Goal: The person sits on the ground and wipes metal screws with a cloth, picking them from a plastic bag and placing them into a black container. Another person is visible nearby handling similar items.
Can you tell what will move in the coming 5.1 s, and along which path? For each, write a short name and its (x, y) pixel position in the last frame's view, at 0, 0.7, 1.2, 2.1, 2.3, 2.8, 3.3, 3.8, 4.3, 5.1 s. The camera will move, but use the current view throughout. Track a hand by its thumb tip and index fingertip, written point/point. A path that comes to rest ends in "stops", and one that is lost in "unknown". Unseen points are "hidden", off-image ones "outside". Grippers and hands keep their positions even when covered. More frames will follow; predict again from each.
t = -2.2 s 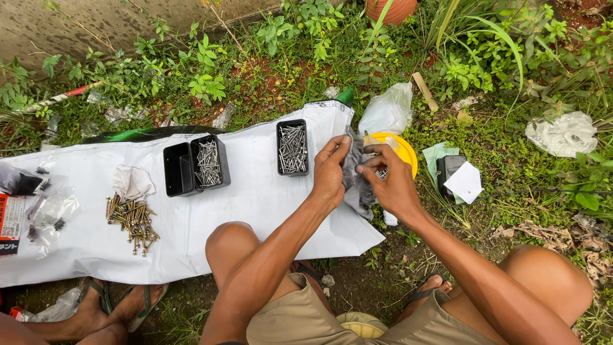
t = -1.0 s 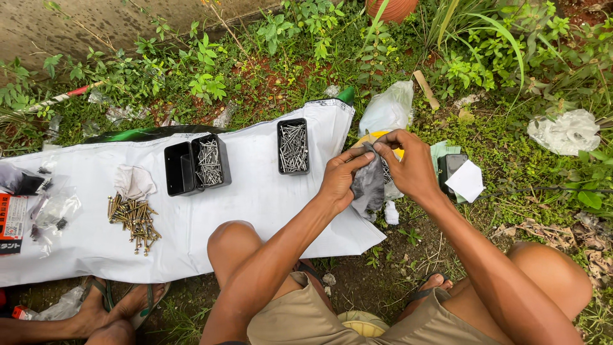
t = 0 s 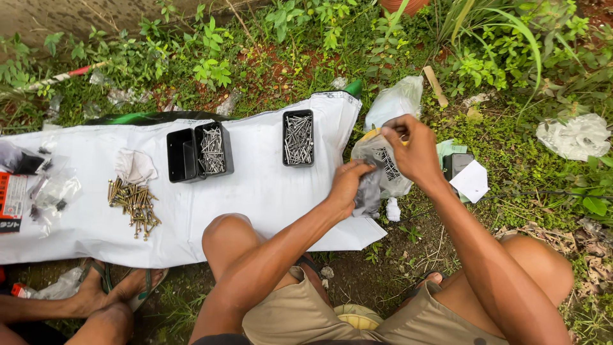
grey wiping cloth: (368, 194) (376, 209) (394, 254) (373, 256) (378, 256) (376, 253) (374, 252) (378, 255) (383, 263) (367, 222)
left hand: (375, 167)/(372, 169) (390, 192)/(389, 196) (400, 249)/(399, 249) (384, 256)/(379, 257) (385, 256)/(384, 257) (386, 253)/(383, 253) (386, 252)/(383, 252) (390, 254)/(381, 254) (396, 263)/(392, 262) (382, 196)/(377, 199)
right hand: (381, 131)/(384, 128) (342, 135)/(337, 128) (340, 157)/(337, 154) (344, 181)/(344, 174) (343, 180)/(342, 173) (348, 181)/(343, 172) (347, 178)/(344, 173) (346, 184)/(347, 182) (358, 203)/(366, 209) (407, 209)/(410, 209)

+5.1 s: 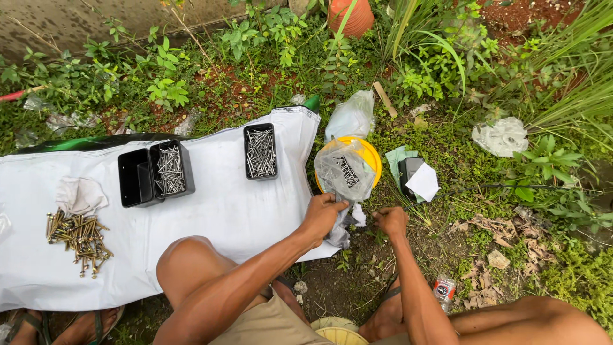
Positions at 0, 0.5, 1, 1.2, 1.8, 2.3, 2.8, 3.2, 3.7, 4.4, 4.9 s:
grey wiping cloth: (339, 226) (324, 198) (327, 202) (327, 202) (325, 205) (327, 204) (326, 206) (325, 207) (330, 204) (336, 214) (332, 192)
left hand: (350, 200)/(346, 204) (323, 163)/(322, 172) (331, 167)/(331, 175) (332, 167)/(332, 175) (329, 170)/(328, 178) (330, 170)/(328, 179) (331, 172)/(329, 181) (327, 171)/(325, 180) (332, 175)/(335, 186) (336, 191)/(340, 202) (311, 163)/(324, 166)
right hand: (374, 213)/(377, 213) (398, 214)/(398, 212) (368, 224)/(373, 226) (367, 225)/(373, 224) (370, 228)/(372, 230) (374, 230)/(374, 228) (370, 226)/(373, 226) (399, 226)/(399, 226) (392, 186)/(389, 182) (320, 152)/(320, 151) (351, 175)/(351, 179)

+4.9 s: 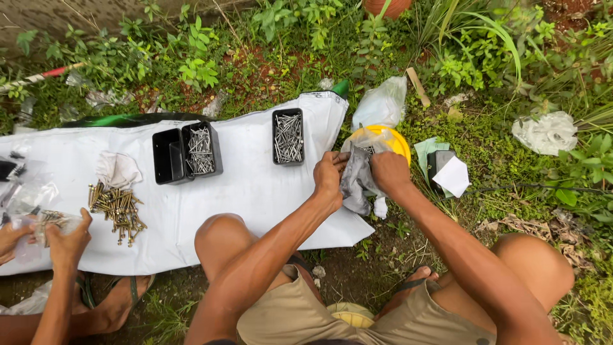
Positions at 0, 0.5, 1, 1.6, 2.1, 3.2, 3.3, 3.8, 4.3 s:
silver metal screw: hidden hidden (385, 139) (361, 140) hidden (366, 138) (364, 139) (367, 138) (372, 141)
left hand: (337, 152)/(350, 155) (353, 144)/(359, 147) (362, 138)/(367, 138) (350, 131)/(355, 132) (343, 131)/(351, 137) (365, 134)/(366, 133) (363, 132)/(366, 131) (360, 132)/(364, 131) (369, 134)/(368, 132)
right hand: (377, 166)/(376, 170) (378, 166)/(379, 165) (380, 144)/(380, 137) (365, 148)/(367, 146) (369, 149)/(369, 160) (370, 144)/(368, 150) (369, 145)/(367, 152) (368, 143)/(367, 153) (372, 147)/(374, 151)

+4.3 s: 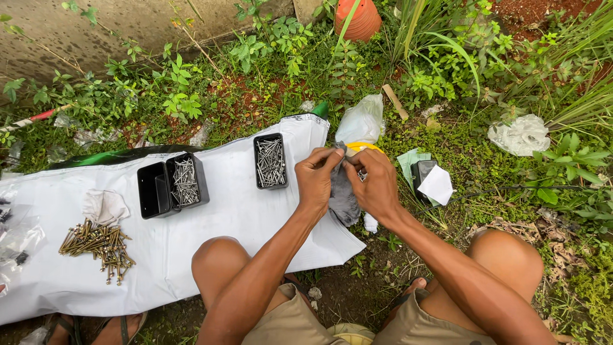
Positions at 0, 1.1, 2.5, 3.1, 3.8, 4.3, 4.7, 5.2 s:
grey wiping cloth: (343, 192) (339, 188) (346, 195) (347, 198) (350, 194) (356, 196) (345, 185) (357, 192)
silver metal screw: (345, 158) hidden (377, 131) (386, 129) (348, 154) (358, 159) (355, 155) (351, 150)
left hand: (342, 151)/(341, 150) (330, 145)/(333, 139) (342, 156)/(352, 165) (342, 159)/(350, 168) (353, 160)/(351, 158) (356, 166)/(353, 161) (349, 160)/(350, 158) (344, 152)/(352, 154)
right hand: (346, 163)/(348, 167) (341, 165)/(345, 161) (378, 130)/(377, 131) (396, 121)/(391, 124) (353, 151)/(363, 154) (360, 149)/(365, 152) (367, 184)/(393, 155) (361, 150)/(357, 141)

